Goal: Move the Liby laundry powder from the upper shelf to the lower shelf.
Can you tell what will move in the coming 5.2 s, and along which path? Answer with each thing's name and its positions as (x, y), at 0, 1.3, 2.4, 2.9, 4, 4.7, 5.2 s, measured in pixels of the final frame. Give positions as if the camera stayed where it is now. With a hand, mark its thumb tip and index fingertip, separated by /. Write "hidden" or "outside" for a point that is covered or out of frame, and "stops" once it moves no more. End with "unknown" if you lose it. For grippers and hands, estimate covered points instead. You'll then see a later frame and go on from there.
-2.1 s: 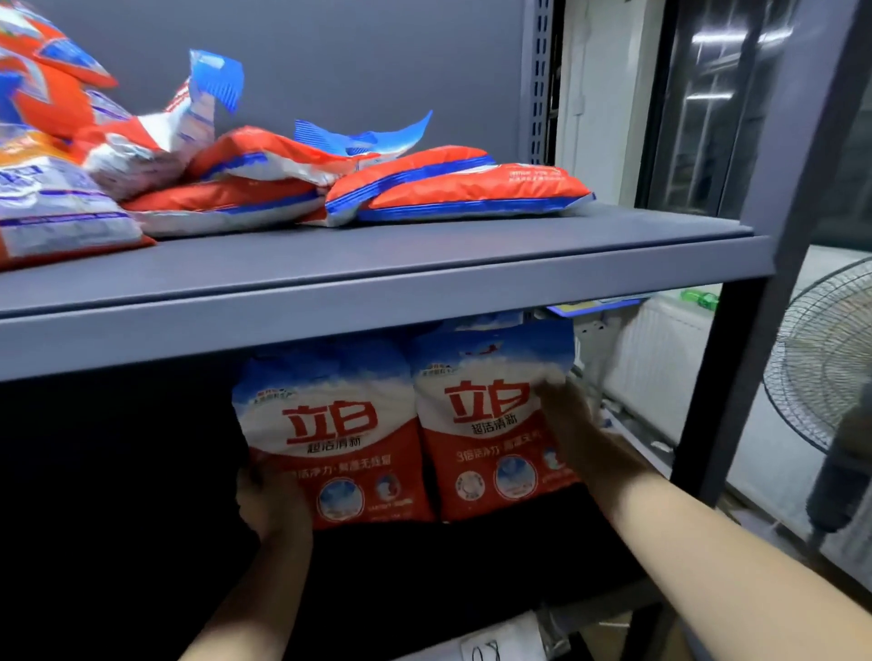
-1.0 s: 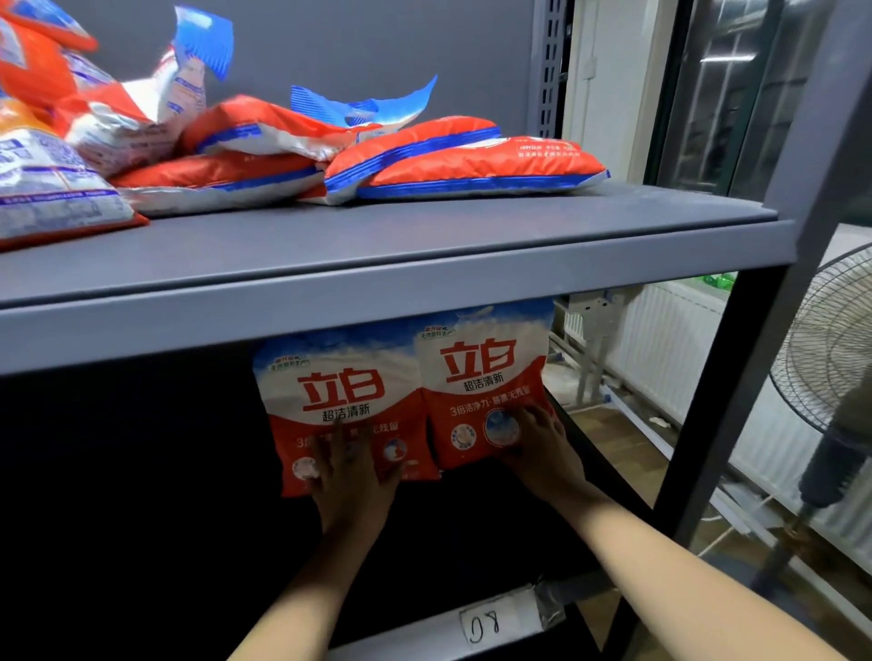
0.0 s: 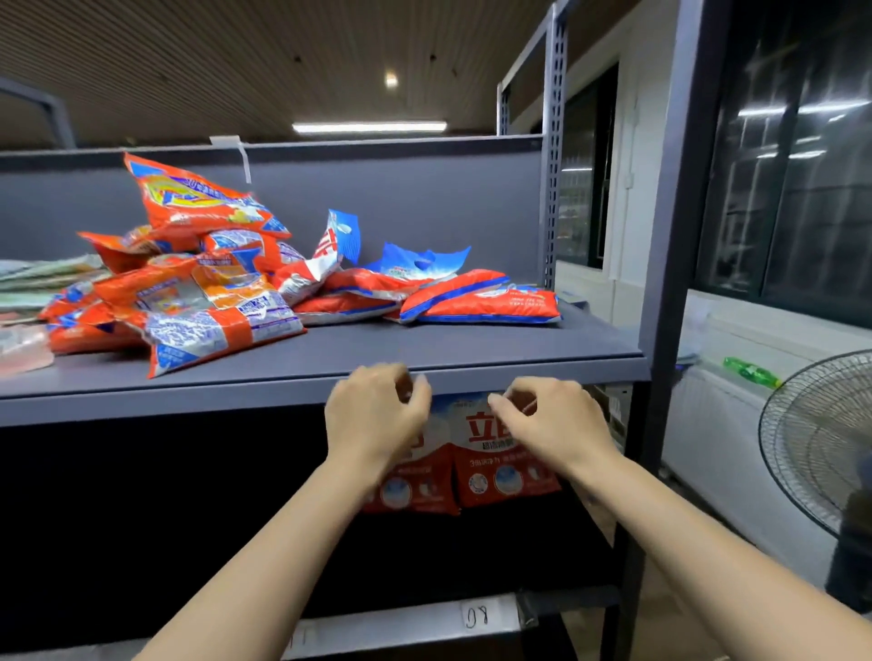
small red and white Liby powder bag: (311, 268) (316, 251) (413, 285) (429, 320) (412, 479) (383, 480) (391, 481)
red, white and blue Liby powder bag: (384, 279) (374, 264) (497, 272) (486, 258) (567, 420) (513, 466) (498, 463)
left hand: (420, 370)/(406, 394) (294, 240)/(299, 256) (377, 264)/(362, 263) (378, 279)/(383, 285) (326, 420)/(330, 440) (318, 455)/(321, 469) (371, 467)/(329, 469)
right hand: (488, 393)/(505, 414) (402, 246)/(400, 240) (531, 257)/(547, 254) (514, 267)/(509, 269) (622, 379)/(618, 406) (553, 448)/(546, 451) (521, 469)/(551, 446)

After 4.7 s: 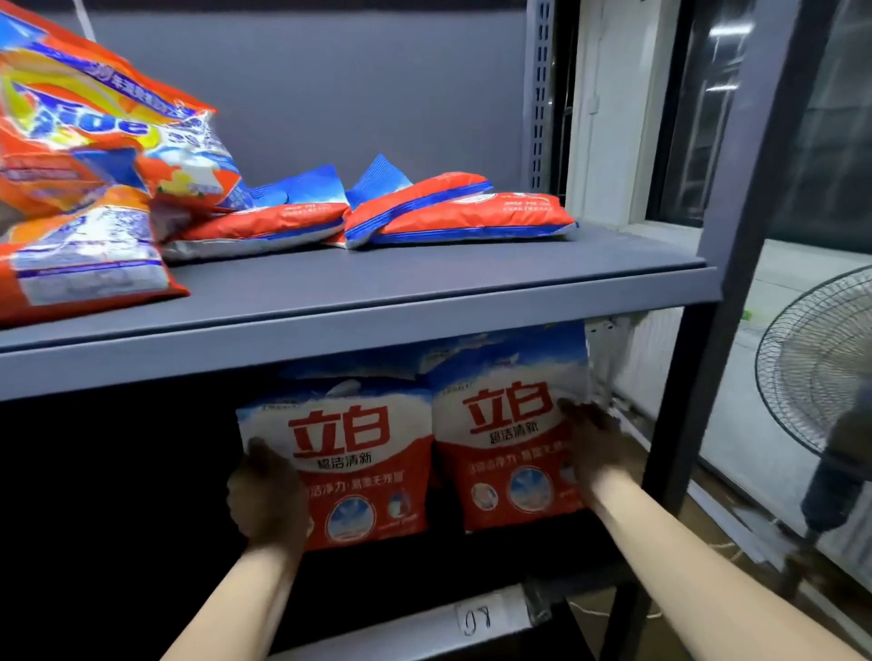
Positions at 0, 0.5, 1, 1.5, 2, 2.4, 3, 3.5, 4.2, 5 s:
small red and white Liby powder bag: (343, 461) (355, 457) (358, 451) stops
red, white and blue Liby powder bag: (512, 429) (491, 426) (488, 421) stops
red, white and blue Liby powder bag: (409, 198) (409, 198) (409, 198) (409, 198) (409, 198) (409, 198) (412, 183) (428, 184) (395, 234) (407, 240)
red, white and blue Liby powder bag: (477, 218) (477, 218) (477, 218) (477, 218) (477, 218) (477, 218) (482, 224) (535, 166) (539, 82) (548, 89)
left hand: (246, 442)/(256, 458) (326, 446)/(270, 454) (427, 501)/(398, 450) (394, 481)/(377, 460) (374, 419)/(357, 451) (348, 197)/(337, 198) (395, 207)/(373, 211) (384, 209)/(373, 217) (324, 192)/(320, 216) (330, 190)/(338, 199)
right hand: (562, 403)/(552, 407) (519, 431)/(551, 398) (477, 484)/(508, 439) (494, 484)/(506, 435) (491, 403)/(506, 415) (494, 205)/(506, 218) (503, 193)/(536, 203) (562, 114)/(574, 97) (535, 148)/(596, 99) (566, 91)/(614, 80)

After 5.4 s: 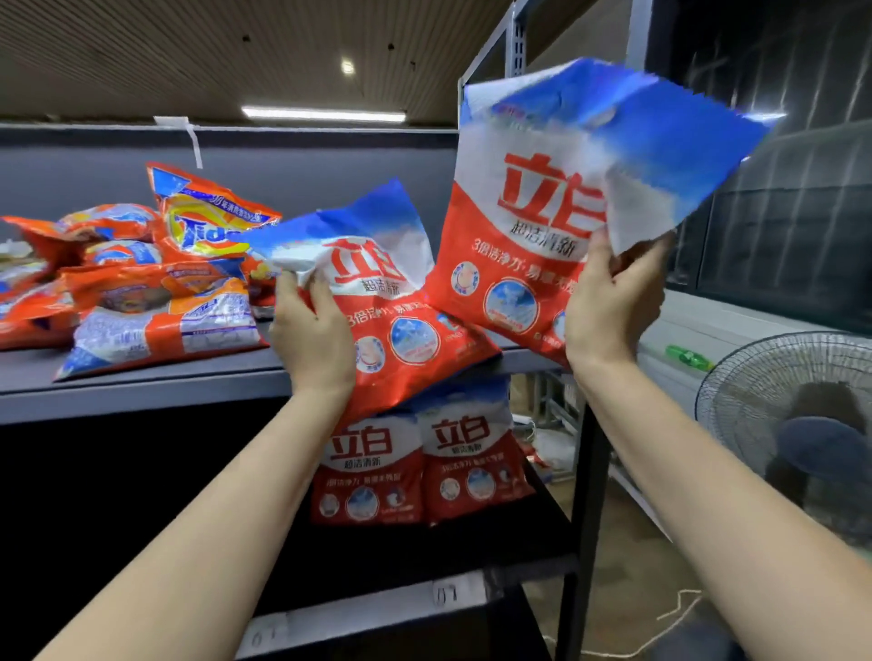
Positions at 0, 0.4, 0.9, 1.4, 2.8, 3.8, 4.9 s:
red, white and blue Liby powder bag: (375, 300) (397, 449) (340, 496) (357, 492) (364, 469) stops
red, white and blue Liby powder bag: (565, 218) (541, 380) (503, 476) (479, 485) (475, 460) stops
orange Tide powder bag: (211, 221) (211, 221) (211, 221) (211, 221) (211, 221) (211, 221) (224, 233)
left hand: (307, 270)/(308, 273) (352, 425)/(343, 428) (303, 468)/(311, 479) (322, 470)/(308, 480) (396, 504)/(379, 489) (321, 295)/(308, 281) (291, 272)/(290, 270)
right hand: (607, 229)/(643, 212) (606, 364)/(609, 349) (545, 455)/(546, 447) (500, 463)/(521, 440) (465, 510)/(477, 476) (391, 302)/(398, 314) (345, 292)/(352, 289)

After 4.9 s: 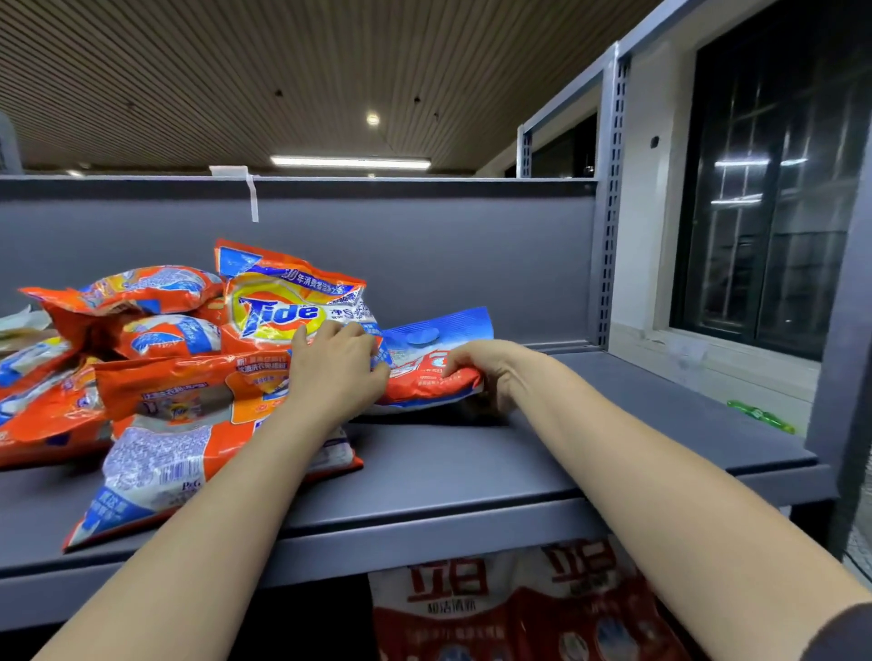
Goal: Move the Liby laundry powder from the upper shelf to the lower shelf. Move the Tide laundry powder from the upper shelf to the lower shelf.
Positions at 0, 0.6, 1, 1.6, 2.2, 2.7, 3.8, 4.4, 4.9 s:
red, white and blue Liby powder bag: (429, 365) (552, 337) (600, 345) (757, 655) (640, 637) (640, 635) outside stops
orange Tide powder bag: (191, 436) (191, 436) (191, 436) (191, 436) (191, 436) (191, 436) (191, 436) (191, 436) (225, 433)
orange Tide powder bag: (293, 303) (306, 329) stops
left hand: (379, 354)/(373, 348) (428, 358)/(416, 372) (493, 392)/(477, 380) (488, 456)/(467, 443) (504, 439)/(480, 438) (504, 442)/(482, 438) (436, 507)/(418, 477) (122, 450)/(116, 441) (136, 404)/(154, 404)
right hand: (446, 378)/(457, 375) (628, 392)/(614, 372) (648, 356)/(640, 357) (769, 578)/(775, 595) (686, 622)/(679, 627) outside/(637, 657) (617, 636)/(599, 617) (373, 474)/(384, 449) (252, 399)/(325, 372)

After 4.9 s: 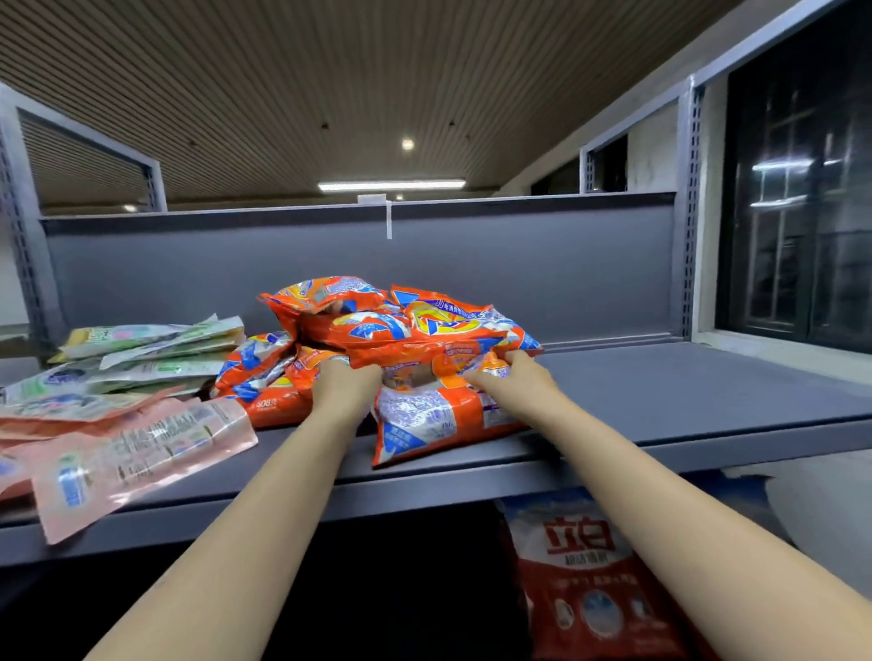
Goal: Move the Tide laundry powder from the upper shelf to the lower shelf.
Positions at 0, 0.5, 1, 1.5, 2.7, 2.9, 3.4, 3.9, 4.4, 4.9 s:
orange Tide powder bag: (433, 398) (427, 378) (437, 365) (417, 316) (364, 374) (373, 365) (313, 399) (327, 633) (315, 606) (339, 543)
orange Tide powder bag: (456, 320) (456, 320) (456, 320) (456, 320) (505, 354) (511, 353) (586, 399) (547, 595) (456, 565) (448, 518)
left hand: (381, 373)/(369, 379) (356, 352)/(343, 335) (396, 337)/(385, 336) (444, 307)/(440, 305) (340, 325)/(306, 351) (317, 345)/(314, 346) (200, 381)/(225, 405) (241, 600)/(264, 628) (268, 576)/(264, 588) (293, 519)/(304, 527)
right hand: (461, 369)/(496, 353) (455, 375)/(491, 358) (458, 370)/(475, 349) (418, 386)/(406, 332) (513, 347)/(526, 348) (527, 338)/(537, 346) (647, 372)/(645, 412) (591, 542)/(606, 589) (489, 529)/(479, 538) (473, 498)/(463, 496)

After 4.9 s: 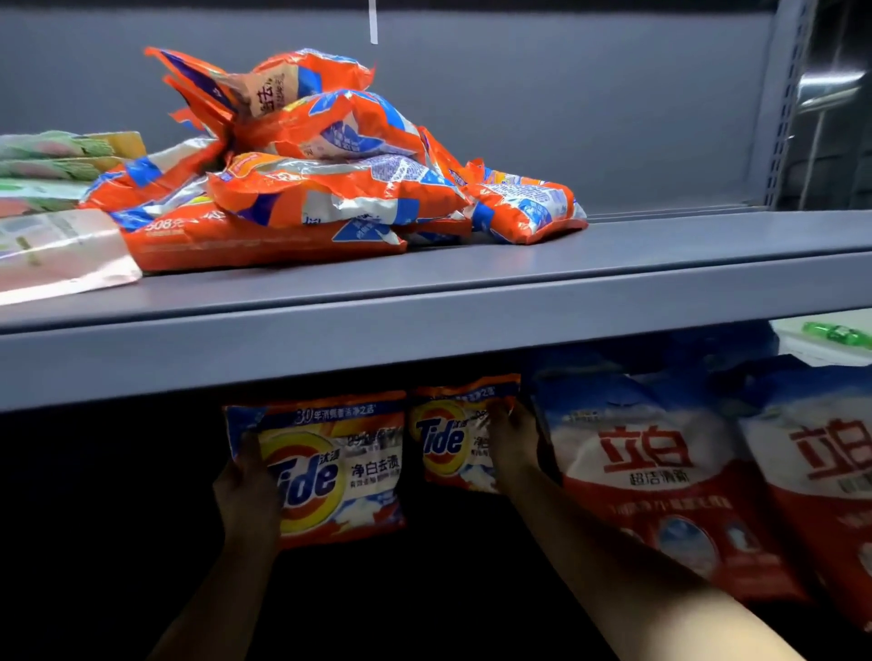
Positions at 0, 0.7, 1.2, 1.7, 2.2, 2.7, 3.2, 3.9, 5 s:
orange Tide powder bag: (320, 467) (330, 460) (343, 453) (346, 454) (366, 457) (351, 456) stops
orange Tide powder bag: (463, 433) (444, 435) (453, 432) (460, 431) (497, 432) (481, 434) stops
orange Tide powder bag: (522, 207) (522, 207) (522, 207) (522, 207) (522, 207) (522, 207) (520, 187) (571, 158) (584, 140)
orange Tide powder bag: (334, 128) (334, 128) (334, 128) (334, 128) (334, 128) (334, 128) (335, 121) (350, 151) (319, 146)
left hand: (250, 434)/(270, 447) (325, 475)/(276, 480) (333, 482)/(279, 482) (393, 488)/(371, 465) (425, 529)/(399, 533) (387, 28)/(362, 118) (345, 73)/(319, 141) (344, 92)/(305, 147) (446, 230)/(397, 178)
right hand: (497, 405)/(484, 404) (473, 432)/(480, 409) (478, 471)/(478, 443) (483, 499)/(474, 464) (555, 524)/(522, 467) (644, 132)/(655, 190) (474, 210)/(492, 193) (698, 124)/(684, 124) (673, 47)/(657, 110)

